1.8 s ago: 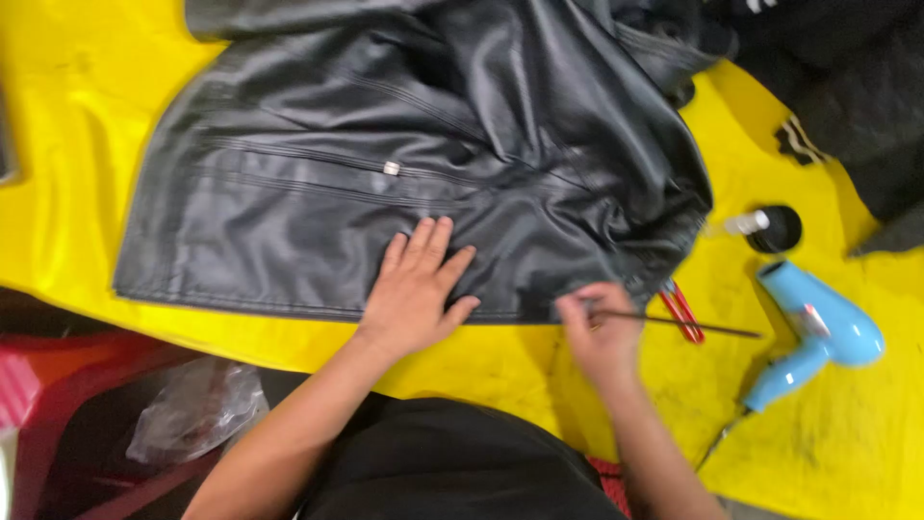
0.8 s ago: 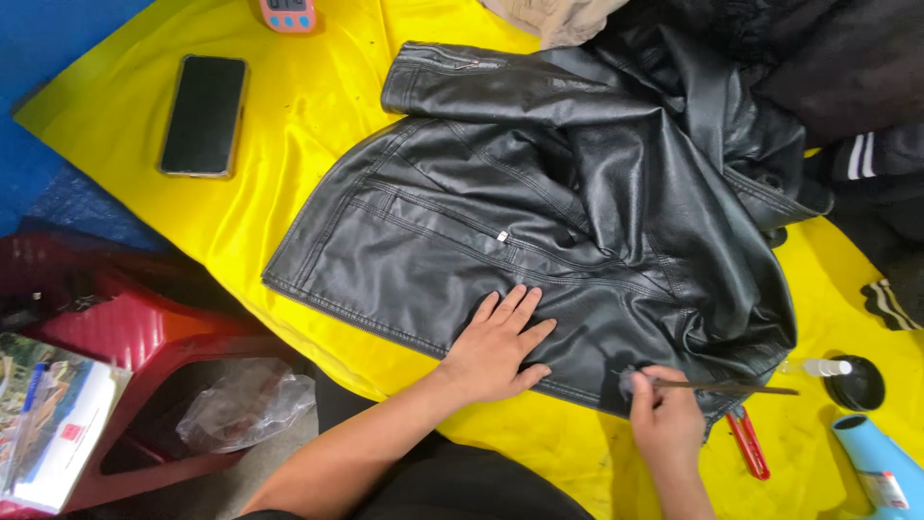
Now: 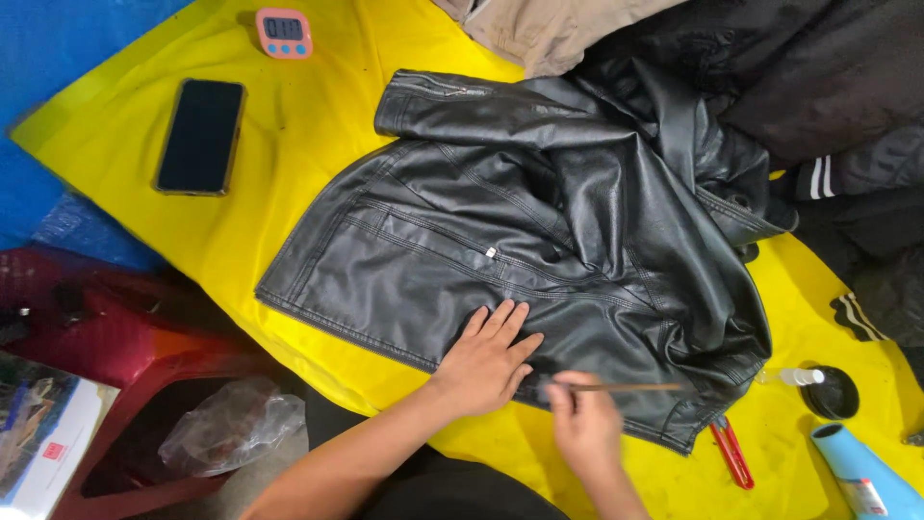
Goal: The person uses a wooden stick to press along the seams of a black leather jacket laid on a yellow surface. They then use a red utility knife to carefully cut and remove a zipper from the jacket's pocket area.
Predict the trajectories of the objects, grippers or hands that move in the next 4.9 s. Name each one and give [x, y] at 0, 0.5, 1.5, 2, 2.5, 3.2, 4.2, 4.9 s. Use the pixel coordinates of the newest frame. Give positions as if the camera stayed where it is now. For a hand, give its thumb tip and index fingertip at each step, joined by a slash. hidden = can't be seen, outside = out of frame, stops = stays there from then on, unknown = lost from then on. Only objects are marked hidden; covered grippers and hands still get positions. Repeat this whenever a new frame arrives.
wooden stick with cloth tip: [609, 387] [661, 391] [677, 387] [614, 381] [598, 389] [592, 390] [588, 396] [576, 365]
left hand: [529, 369]/[539, 336] [531, 369]/[541, 337] [531, 370]/[542, 338] [531, 373]/[541, 339] [532, 373]/[542, 339] [531, 373]/[541, 339] [528, 372]/[541, 340] [474, 353]/[472, 307]
right hand: [555, 389]/[559, 381] [601, 388]/[604, 378] [627, 393]/[634, 389] [569, 395]/[576, 386] [556, 398]/[562, 387] [549, 400]/[553, 391] [543, 409]/[544, 404] [534, 382]/[537, 379]

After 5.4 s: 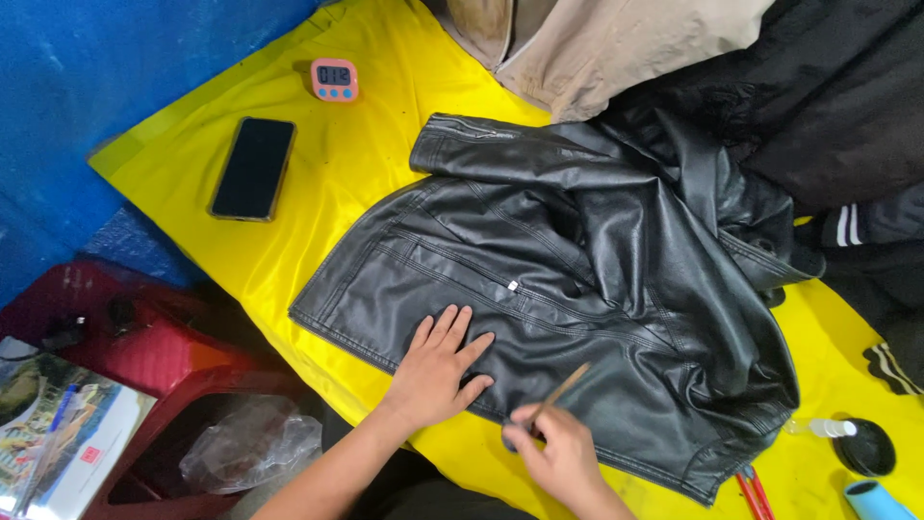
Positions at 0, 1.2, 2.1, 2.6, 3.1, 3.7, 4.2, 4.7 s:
wooden stick with cloth tip: [550, 400] [536, 387] [531, 376] [510, 381] [526, 371] [518, 363] [517, 373] [502, 370]
left hand: [491, 380]/[490, 334] [489, 379]/[491, 334] [487, 374]/[492, 335] [484, 372]/[492, 336] [481, 370]/[491, 336] [476, 364]/[474, 334] stops
right hand: [510, 429]/[515, 421] [497, 408]/[501, 405] [492, 393]/[499, 388] [476, 415]/[484, 409] [490, 387]/[495, 386] [483, 385]/[483, 383] [480, 390]/[480, 388] [473, 408]/[474, 406]

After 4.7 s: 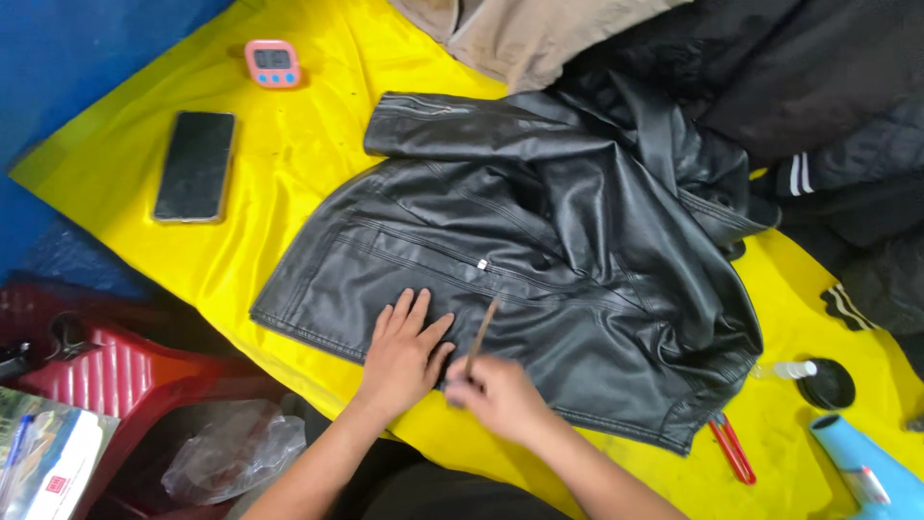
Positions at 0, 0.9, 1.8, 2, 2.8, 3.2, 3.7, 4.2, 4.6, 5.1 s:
wooden stick with cloth tip: [475, 350] [467, 335] [482, 321] [446, 342] [462, 316] [446, 333] [415, 346] [467, 337] [481, 346] [439, 347]
left hand: [448, 346]/[450, 316] [424, 342]/[423, 306] [422, 339]/[423, 306] [419, 338]/[425, 306] [416, 338]/[423, 307] [408, 334]/[409, 302] [347, 324]/[330, 289] [357, 324]/[329, 283] [327, 315]/[311, 284] [268, 329]/[249, 298]
right hand: [449, 391]/[450, 389] [434, 364]/[439, 359] [438, 352]/[439, 344] [415, 388]/[420, 386] [420, 351]/[424, 345] [413, 363]/[421, 354] [398, 371]/[403, 362] [441, 358]/[449, 352] [436, 370]/[443, 358] [386, 372]/[392, 363]

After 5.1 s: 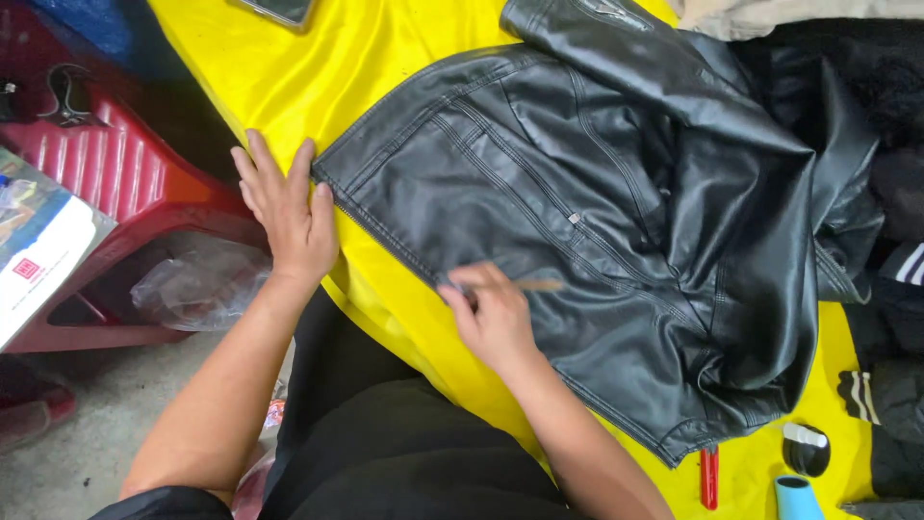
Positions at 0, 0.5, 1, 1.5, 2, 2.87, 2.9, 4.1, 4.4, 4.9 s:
wooden stick with cloth tip: [505, 286] [537, 276] [544, 275] [544, 275] [546, 270] [621, 394] [617, 389] [740, 440] [741, 453] [741, 453]
red thread snips: [709, 475] [709, 475] [709, 475] [704, 464] [712, 479] [621, 402] [614, 398] [733, 450] [681, 420] [559, 367]
black leather jacket: [628, 243] [628, 243] [628, 243] [627, 252] [625, 240] [625, 240] [625, 240] [637, 236] [643, 236] [692, 267]
left hand: [322, 188]/[313, 143] [318, 188]/[313, 150] [325, 204]/[289, 147] [518, 275]/[516, 219] [549, 333]/[524, 305] [588, 435]/[581, 418] [585, 437]/[577, 419] [354, 162]/[339, 141] [384, 158]/[372, 160] [534, 328]/[561, 268]
right hand: [442, 290]/[451, 282] [529, 331]/[546, 301] [725, 443]/[757, 447] [708, 468]/[723, 452] [717, 503]/[723, 474] [605, 403]/[617, 376] [594, 396]/[604, 373] [712, 431]/[734, 425] [668, 404]/[666, 395] [489, 385]/[566, 300]

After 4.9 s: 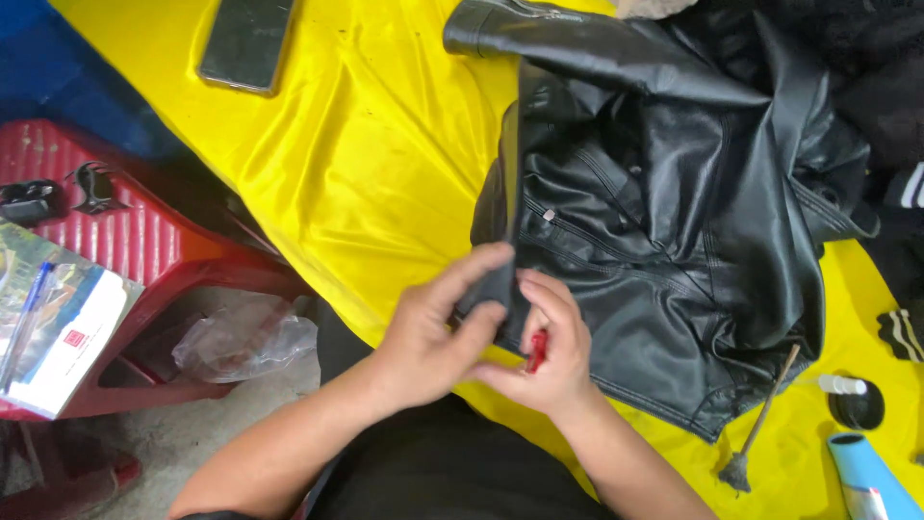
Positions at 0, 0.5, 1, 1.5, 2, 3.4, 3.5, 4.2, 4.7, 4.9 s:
red thread snips: [539, 348] [620, 319] [558, 317] [545, 320] [547, 322] [547, 325] [548, 322] [559, 319] [552, 323] [547, 343]
black leather jacket: [657, 231] [673, 218] [647, 242] [636, 246] [639, 247] [639, 246] [640, 247] [621, 242] [604, 245] [600, 246]
left hand: [493, 310]/[505, 249] [540, 289]/[598, 197] [484, 285]/[474, 303] [456, 278]/[447, 301] [457, 280]/[447, 304] [491, 277]/[498, 270] [477, 271]/[486, 269] [384, 332]/[393, 337] [343, 235]/[328, 200] [356, 258]/[333, 212]
right hand: [470, 374]/[529, 282] [572, 303]/[574, 278] [521, 327]/[528, 318] [512, 326]/[514, 328] [515, 329]/[515, 328] [517, 328]/[517, 333] [516, 326]/[516, 330] [526, 329]/[519, 328] [520, 327]/[517, 327] [520, 336]/[528, 318]

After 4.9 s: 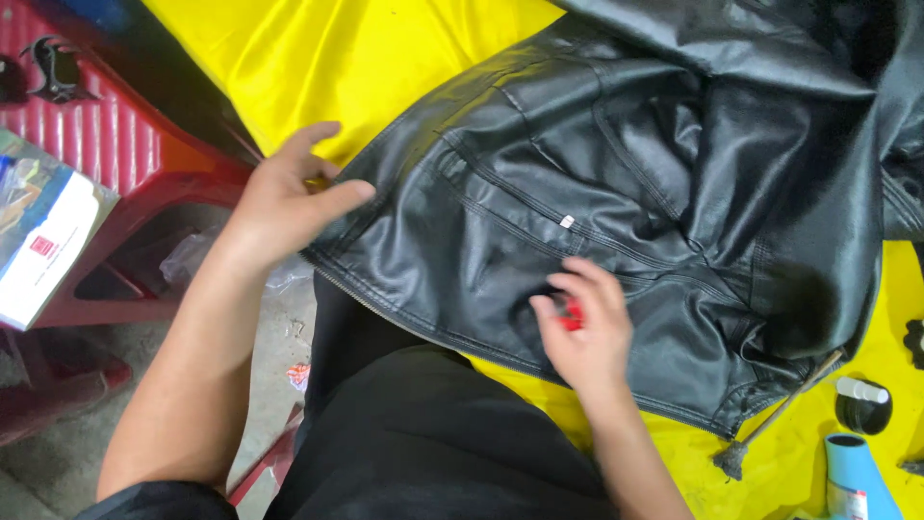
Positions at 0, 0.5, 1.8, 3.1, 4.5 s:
red thread snips: [570, 312] [613, 293] [586, 281] [513, 332] [555, 300]
black leather jacket: [642, 209] [647, 209] [624, 215] [621, 223] [660, 202]
left hand: [366, 190]/[341, 130] [353, 165]/[352, 101] [460, 271]/[457, 259] [463, 249]/[448, 260] [487, 151]/[466, 106]
right hand: [539, 300]/[552, 282] [598, 281]/[601, 274] [554, 268]/[553, 264] [511, 303]/[507, 299] [528, 282]/[532, 275]

